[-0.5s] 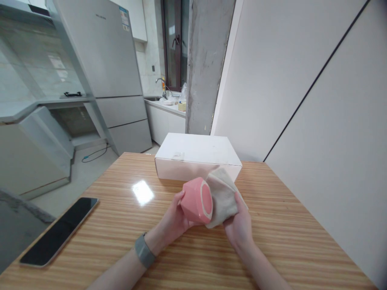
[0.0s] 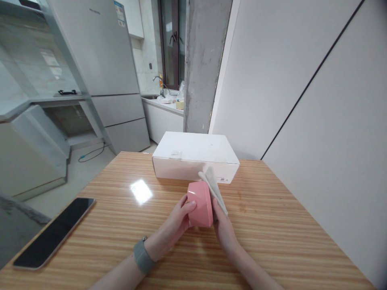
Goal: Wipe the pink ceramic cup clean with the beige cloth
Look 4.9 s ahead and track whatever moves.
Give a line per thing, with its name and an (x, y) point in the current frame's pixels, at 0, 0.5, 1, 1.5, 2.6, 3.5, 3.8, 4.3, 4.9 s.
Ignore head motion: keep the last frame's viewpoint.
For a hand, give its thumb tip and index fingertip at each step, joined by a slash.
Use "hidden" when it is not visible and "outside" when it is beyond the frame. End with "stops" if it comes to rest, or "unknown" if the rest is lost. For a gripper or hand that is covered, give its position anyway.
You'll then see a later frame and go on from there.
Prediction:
pink ceramic cup: (200, 204) (189, 197) (191, 195) (196, 200) (194, 199) (193, 197) (190, 195) (185, 189) (189, 193)
beige cloth: (215, 192) (210, 198) (221, 191) (213, 195) (212, 199) (213, 199) (211, 201) (207, 205) (251, 243)
left hand: (196, 200)/(201, 193) (185, 189)/(196, 188) (184, 189)/(196, 187) (191, 199)/(195, 187) (197, 209)/(190, 183) (199, 209)/(188, 182) (190, 195)/(193, 183) (195, 202)/(175, 173) (197, 209)/(180, 174)
right hand: (214, 196)/(206, 188) (217, 200)/(205, 194) (236, 186)/(228, 181) (212, 201)/(205, 191) (213, 206)/(203, 195) (216, 204)/(207, 195) (215, 207)/(205, 198) (220, 194)/(205, 190) (269, 241)/(258, 238)

